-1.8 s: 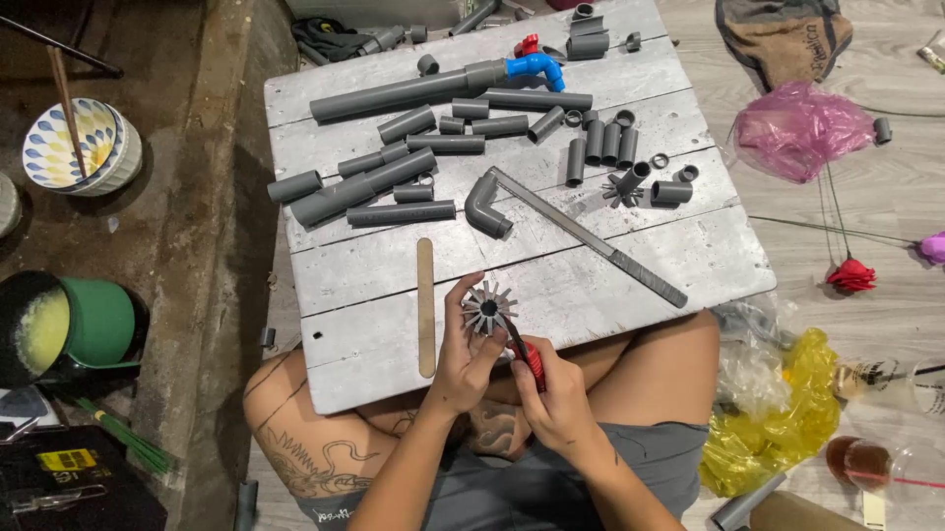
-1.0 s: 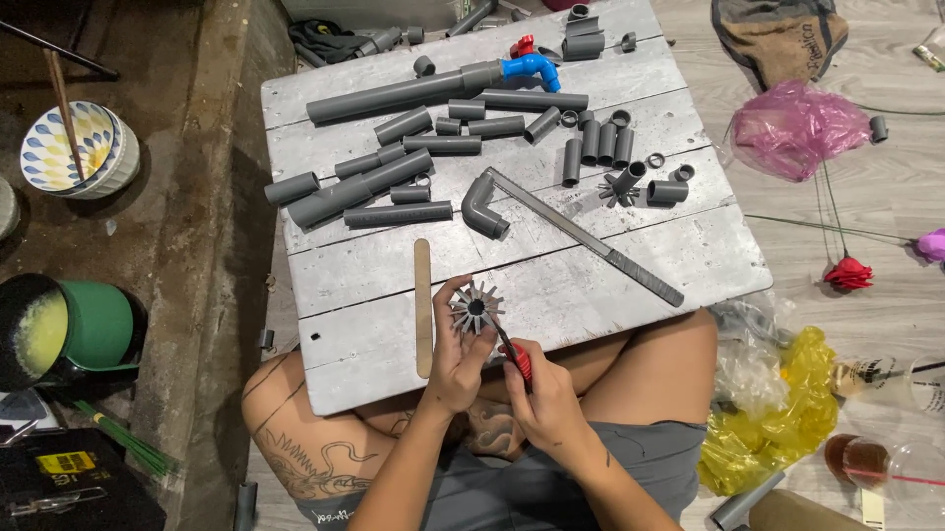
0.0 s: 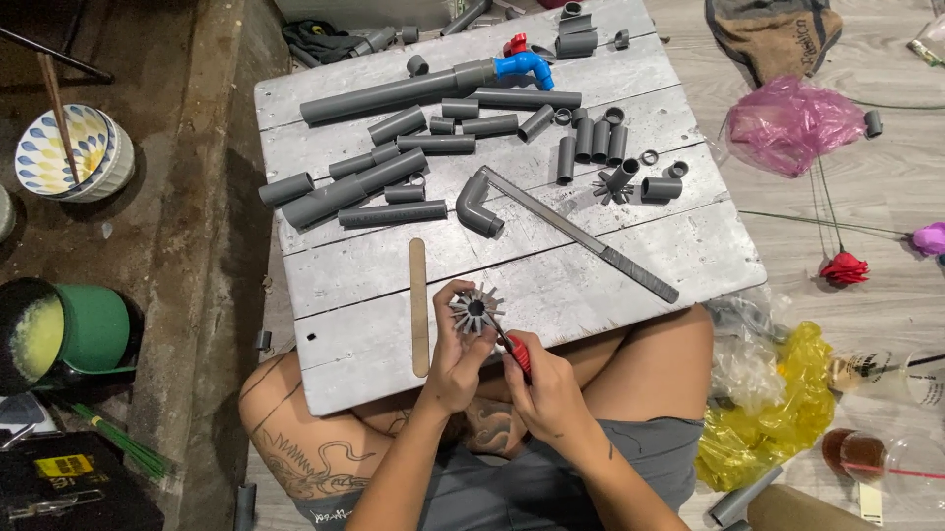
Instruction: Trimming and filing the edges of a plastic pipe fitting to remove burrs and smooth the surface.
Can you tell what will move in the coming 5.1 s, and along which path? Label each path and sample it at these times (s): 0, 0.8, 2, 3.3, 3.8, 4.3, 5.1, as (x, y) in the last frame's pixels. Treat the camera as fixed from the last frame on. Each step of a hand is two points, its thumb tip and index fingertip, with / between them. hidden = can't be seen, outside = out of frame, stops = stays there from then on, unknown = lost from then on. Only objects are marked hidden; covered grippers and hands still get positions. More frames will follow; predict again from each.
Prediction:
red-handled knife: (515, 350) (509, 350) (511, 350) (504, 343) (506, 343) (504, 343) (638, 235)
left hand: (487, 340)/(470, 281) (481, 328)/(465, 278) (476, 340)/(467, 282) (473, 323)/(460, 276) (476, 326)/(461, 278) (475, 328)/(462, 280) (486, 324)/(476, 290)
right hand: (508, 361)/(505, 339) (503, 366)/(498, 343) (502, 360)/(496, 342) (502, 363)/(500, 331) (498, 356)/(501, 331) (499, 355)/(499, 328) (638, 258)/(651, 218)

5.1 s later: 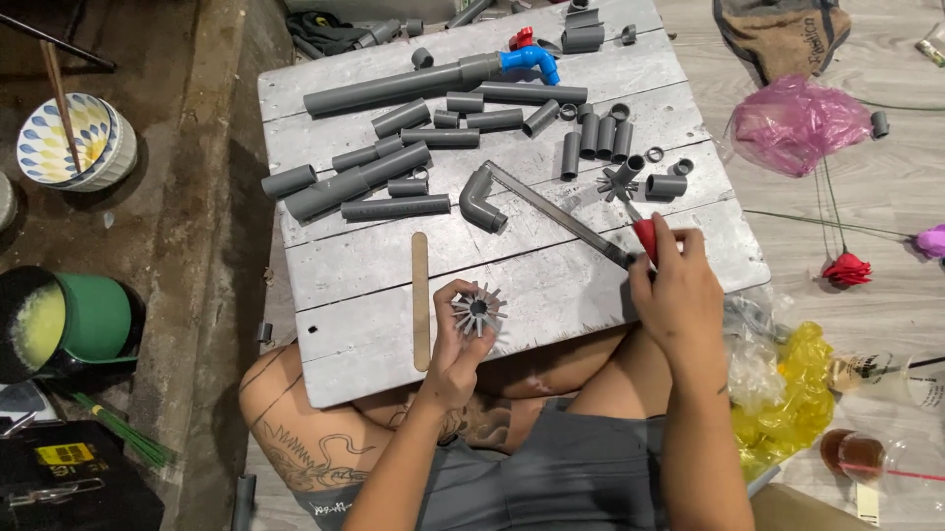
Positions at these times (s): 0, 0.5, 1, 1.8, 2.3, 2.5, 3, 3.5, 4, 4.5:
long flat metal file: (582, 230) (582, 229) (572, 253) (488, 260) (486, 259) (484, 260) (480, 260) stops
left hand: (490, 323)/(480, 289) (482, 316)/(476, 282) (480, 313)/(474, 279) (488, 320)/(495, 296) (494, 328)/(496, 317) (496, 328)/(497, 332) stops
right hand: (642, 259)/(656, 218) (608, 266)/(625, 246) (616, 298)/(625, 290) (510, 360)/(505, 351) (509, 356)/(508, 347) (508, 358)/(506, 341) (508, 359)/(503, 344) (508, 361)/(502, 346) (505, 357)/(504, 342) (506, 357)/(502, 336)

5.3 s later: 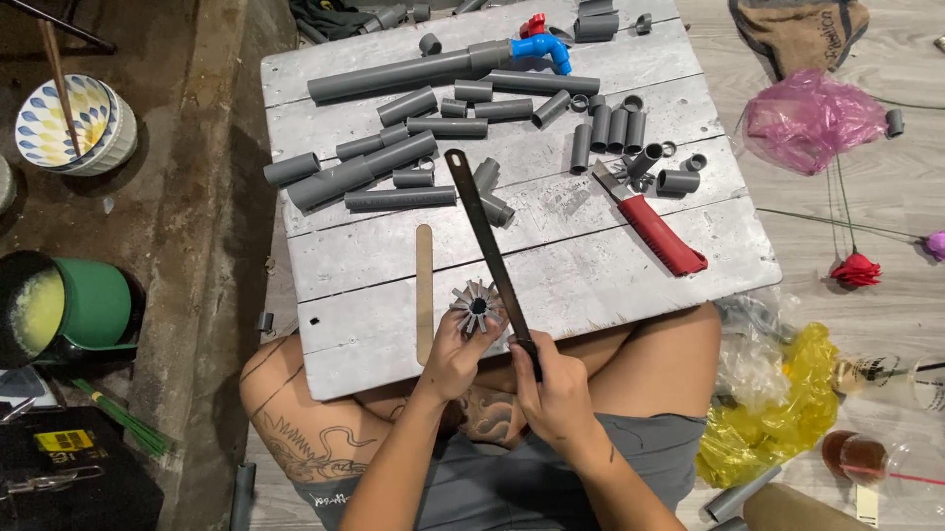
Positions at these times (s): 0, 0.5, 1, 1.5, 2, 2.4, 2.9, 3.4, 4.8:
left hand: (492, 328)/(491, 325) (492, 325)/(492, 325) (490, 317)/(497, 323) (491, 320)/(497, 319) (492, 318)/(498, 320) (492, 319)/(496, 323) (491, 313)/(497, 317) (491, 317)/(497, 320) (486, 302)/(492, 317)
right hand: (516, 351)/(517, 335) (509, 352)/(502, 344) (510, 350)/(501, 337) stops

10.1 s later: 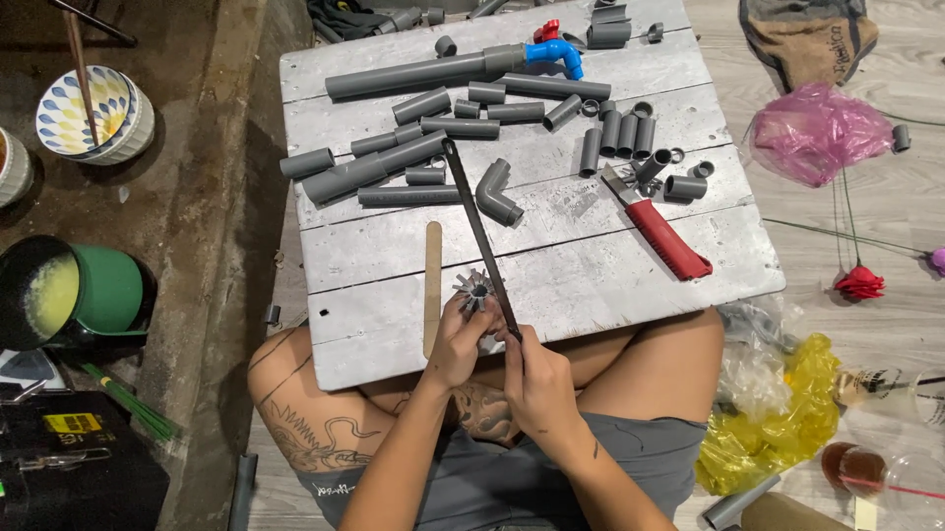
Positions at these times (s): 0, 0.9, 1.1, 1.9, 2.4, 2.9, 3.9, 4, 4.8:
left hand: (493, 304)/(497, 315) (492, 310)/(498, 313) (483, 302)/(487, 309) (487, 308)/(492, 312) (488, 304)/(493, 314) (487, 298)/(493, 310) (490, 298)/(498, 311) (492, 300)/(498, 314) (489, 284)/(481, 325)

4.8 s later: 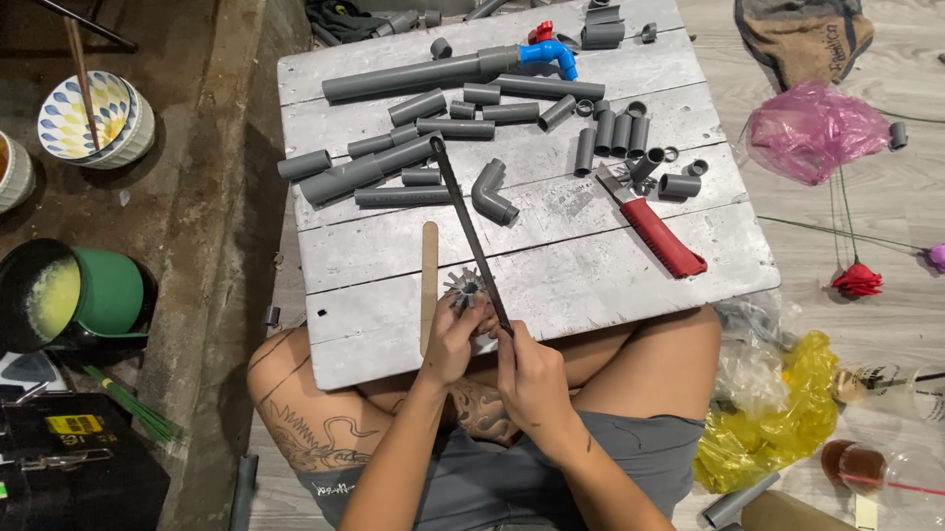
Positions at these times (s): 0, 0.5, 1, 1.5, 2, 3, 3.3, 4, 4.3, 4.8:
gray pipe fitting with splayed fins: (468, 289) (475, 289) (477, 289) (478, 292) (472, 289) (482, 294) (483, 296) (480, 303) (479, 306) (481, 294)
red-handled knife: (651, 226) (651, 226) (651, 226) (651, 226) (651, 226) (651, 226) (651, 226) (651, 226) (651, 226) (614, 275)
long flat metal file: (477, 246) (487, 249) (485, 239) (487, 232) (486, 244) (516, 238) (496, 233) (545, 224) (551, 216) (551, 216)
left hand: (485, 285)/(477, 326) (493, 307)/(494, 312) (491, 312)/(495, 314) (497, 291)/(496, 337) (491, 285)/(491, 338) (497, 300)/(499, 338) (496, 297)/(503, 339) (513, 317)/(496, 335) (510, 320)/(495, 338) (486, 299)/(490, 316)
right hand: (505, 328)/(494, 342) (511, 344)/(507, 333) (511, 335)/(508, 328) (510, 317)/(499, 334) (508, 326)/(500, 340) (526, 320)/(516, 333) (520, 322)/(505, 333) (571, 281)/(582, 262) (607, 250)/(622, 222) (609, 290)/(609, 258)

